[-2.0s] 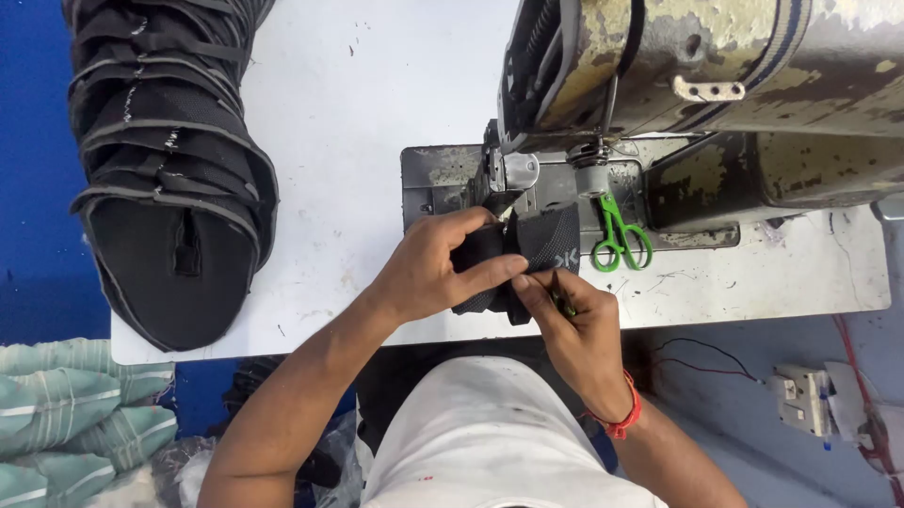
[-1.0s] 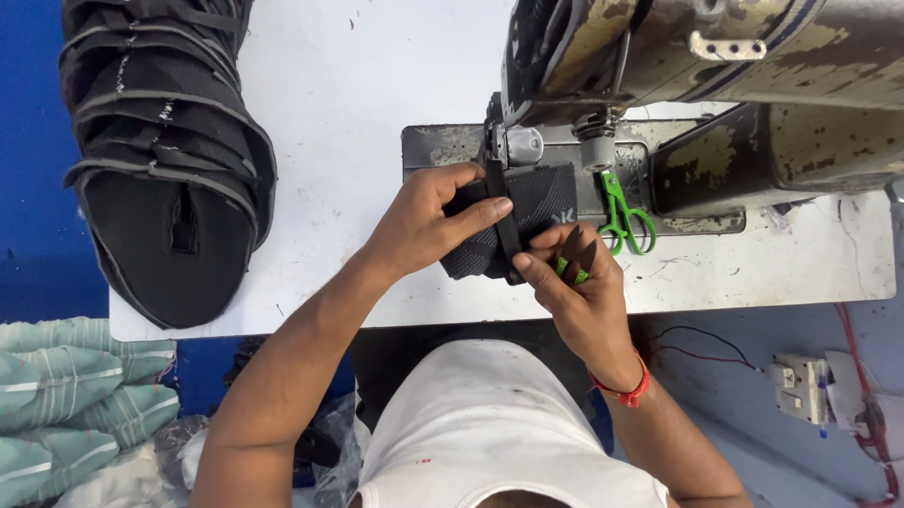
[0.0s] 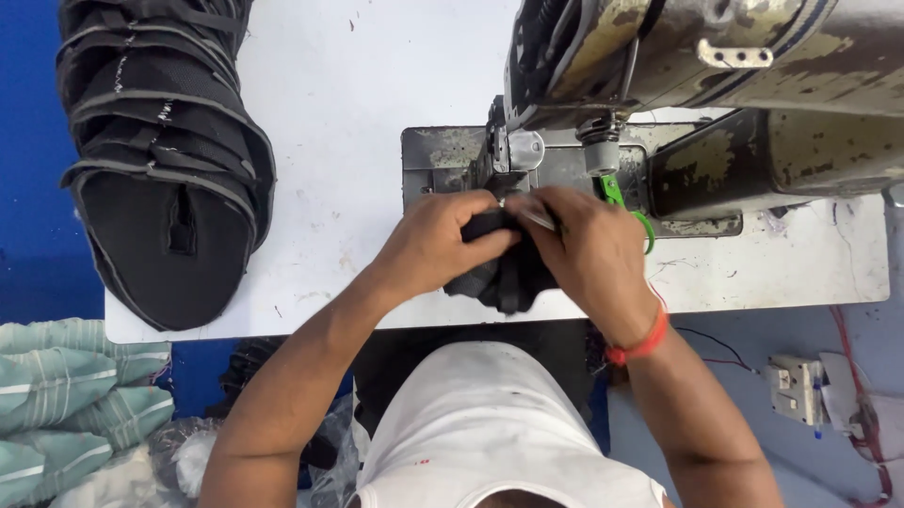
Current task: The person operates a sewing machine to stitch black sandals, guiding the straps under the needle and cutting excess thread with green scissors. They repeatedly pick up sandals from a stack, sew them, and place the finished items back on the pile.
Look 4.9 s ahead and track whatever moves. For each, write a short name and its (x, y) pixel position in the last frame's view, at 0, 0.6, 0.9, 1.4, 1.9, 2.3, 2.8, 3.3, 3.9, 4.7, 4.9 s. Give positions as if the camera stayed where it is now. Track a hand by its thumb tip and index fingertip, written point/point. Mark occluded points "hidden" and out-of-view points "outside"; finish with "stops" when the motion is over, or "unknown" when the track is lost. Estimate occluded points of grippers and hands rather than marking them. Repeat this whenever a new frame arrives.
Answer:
black shoe upper with strap: (506, 268) (491, 258) (498, 252) (487, 207) (486, 206) (487, 203) (492, 201) (486, 204) (487, 204) stops
green thread snips: (537, 219) (532, 171) (537, 155) hidden hidden hidden hidden hidden hidden (552, 305) (551, 311)
left hand: (509, 236)/(492, 223) (490, 230)/(474, 234) (498, 230)/(485, 224) (485, 171)/(486, 175) (480, 170)/(478, 175) (486, 166)/(477, 173) (492, 176)/(478, 176) (493, 170)/(476, 167) (497, 180)/(473, 160) (429, 286)/(419, 288) (429, 275)/(420, 273)
right hand: (513, 212)/(537, 190) (494, 205)/(507, 185) (499, 173)/(510, 160) (511, 161)/(511, 149) (512, 158)/(508, 149) (512, 161)/(510, 145) (511, 158)/(517, 139) (520, 149)/(518, 134) (550, 148)/(553, 138) (525, 296)/(525, 289) (530, 303)/(528, 297)

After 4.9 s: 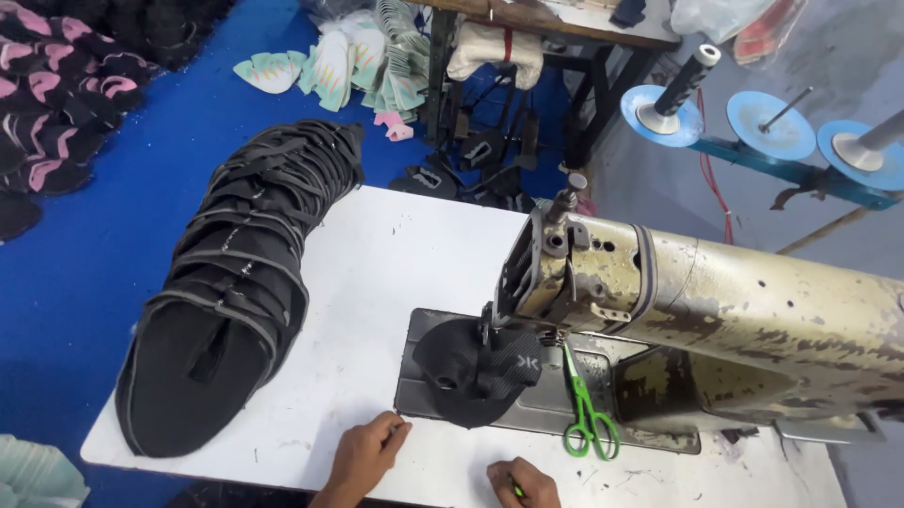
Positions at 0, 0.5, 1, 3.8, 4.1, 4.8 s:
black shoe upper with strap: (475, 370) (475, 370) (475, 370) (475, 370) (475, 370) (446, 336)
green thread snips: (516, 488) (532, 481) (517, 468) (498, 463) (501, 455) (476, 394)
right hand: (497, 475)/(496, 469) (508, 473)/(508, 470) (497, 460)/(493, 455) (482, 446)/(487, 446) (483, 445)/(482, 440) (464, 369)/(457, 349)

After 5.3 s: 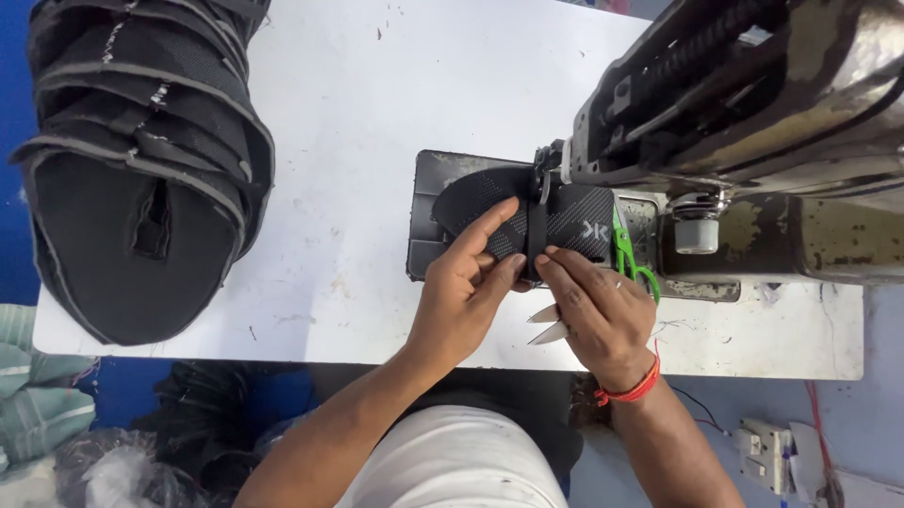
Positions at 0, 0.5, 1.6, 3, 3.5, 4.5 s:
black shoe upper with strap: (523, 219) (524, 217) (519, 219) (509, 205) (511, 199) (493, 225)
green thread snips: (552, 325) (542, 325) (612, 251) (574, 257) (582, 253) (551, 304)
left hand: (520, 262)/(515, 202) (523, 253)/(517, 205) (543, 219)/(523, 181) (539, 218)/(525, 171) (539, 209)/(526, 171) (516, 265)/(517, 245)
right hand: (543, 278)/(544, 254) (545, 286)/(538, 258) (586, 226)/(592, 202) (593, 251)/(583, 204) (583, 256)/(581, 195) (561, 269)/(535, 241)

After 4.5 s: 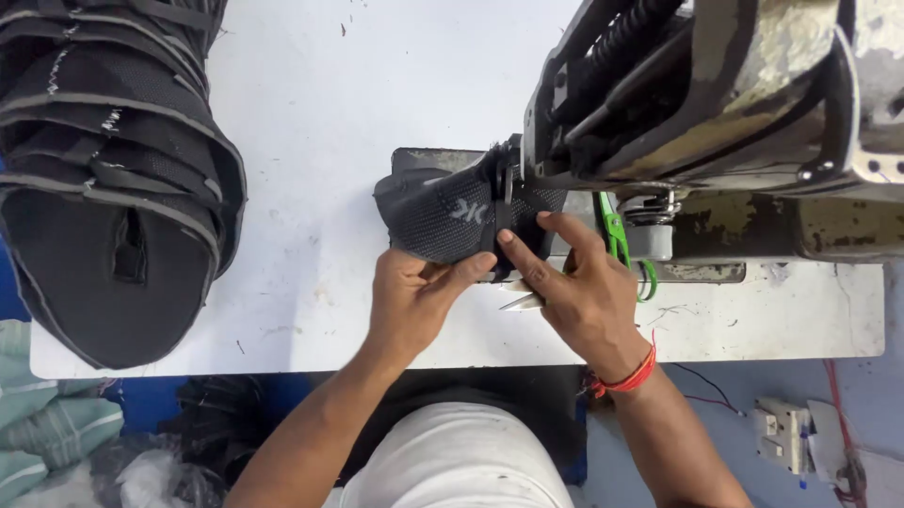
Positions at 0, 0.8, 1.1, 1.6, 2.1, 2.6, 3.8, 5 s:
black shoe upper with strap: (466, 214) (463, 180) (468, 151) (464, 127) (457, 110) stops
black shoe upper with strap: (110, 271) (110, 271) (110, 271) (110, 271) (110, 271) (55, 248) (458, 307) (524, 299)
green thread snips: (524, 296) (554, 276) (561, 245) (549, 273) (542, 290) (517, 288) (545, 374) (607, 280)
left hand: (484, 258)/(485, 237) (475, 227)/(476, 220) (485, 189)/(484, 179) (470, 186)/(473, 196) (49, 166)/(66, 177) (100, 164)/(142, 161) (488, 417)/(470, 405) (537, 334)/(499, 281)
right hand: (534, 257)/(501, 233) (542, 248)/(524, 218) (566, 227)/(539, 186) (570, 224)/(565, 191) (524, 282)/(522, 271) (496, 281)/(497, 270) (505, 388)/(536, 353) (555, 309)/(597, 262)

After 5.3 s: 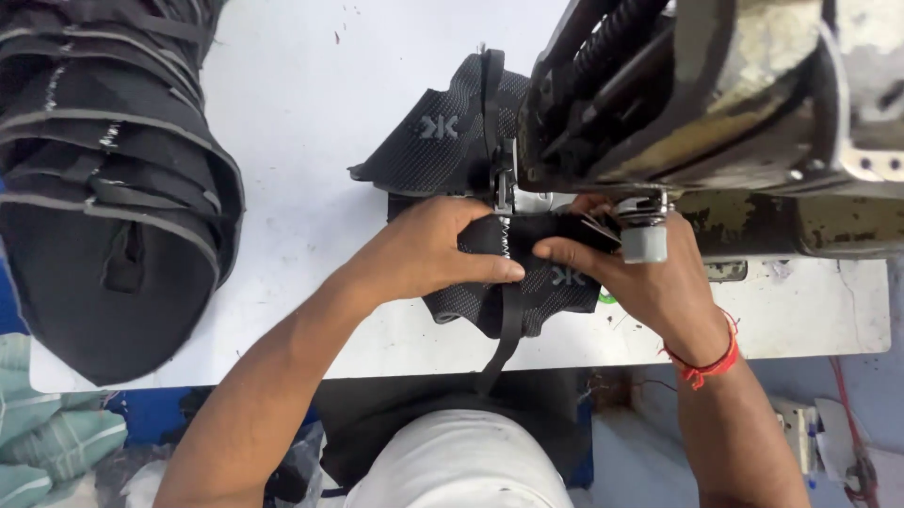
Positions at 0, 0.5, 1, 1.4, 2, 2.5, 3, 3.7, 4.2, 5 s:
black shoe upper with strap: (511, 275) (508, 260) (512, 232) (521, 235) (489, 218) (500, 219) (499, 220) (498, 213) (482, 204) (484, 218)
green thread snips: (600, 226) (566, 269) (530, 314) (502, 349) (614, 339) (529, 397) (526, 392) (599, 279) (577, 248) (584, 187)
left hand: (515, 278)/(489, 257) (513, 257)/(492, 236) (514, 228)/(496, 204) (515, 231)/(486, 180) (505, 270)/(491, 212) (485, 270)/(493, 208) (484, 270)/(491, 209) (503, 268)/(485, 208) (497, 233)/(482, 181) (508, 200)/(487, 145)
right hand: (542, 256)/(581, 213) (542, 232)/(555, 197) (573, 207)/(585, 189) (498, 313)/(481, 280) (549, 278)/(567, 271) (504, 334)/(516, 318) (502, 333)/(512, 317) (539, 271)/(551, 241) (540, 223)/(548, 201) (563, 181)/(570, 176)

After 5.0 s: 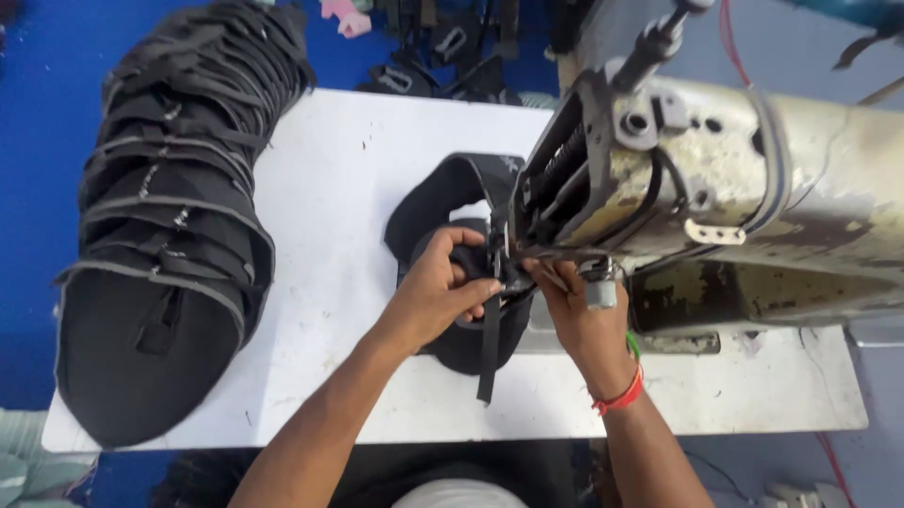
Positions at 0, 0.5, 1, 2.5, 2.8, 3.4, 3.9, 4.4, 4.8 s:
black shoe upper with strap: (452, 195) (452, 195) (452, 195) (452, 195) (452, 195) (452, 195) (398, 360) (351, 276) (355, 280)
black shoe upper with strap: (477, 296) (480, 298) (477, 293) (460, 270) (457, 268) (463, 274) (465, 279) (449, 274) (448, 268)
green thread snips: (551, 275) (521, 291) (520, 288) (530, 334) (527, 328) (526, 320) (553, 343) (448, 317) (422, 304)
left hand: (494, 283)/(478, 246) (498, 283)/(482, 244) (496, 281)/(482, 242) (477, 288)/(478, 274) (477, 281)/(480, 273) (469, 310)/(465, 311) (412, 266)/(413, 286) (365, 295)/(335, 318) (390, 325)/(367, 344)
right hand: (535, 270)/(540, 267) (535, 271)/(536, 260) (532, 266)/(541, 265) (523, 323)/(509, 280) (522, 317)/(511, 271) (532, 321)/(513, 270) (521, 346)/(528, 293) (434, 326)/(466, 310) (414, 312)/(448, 313)

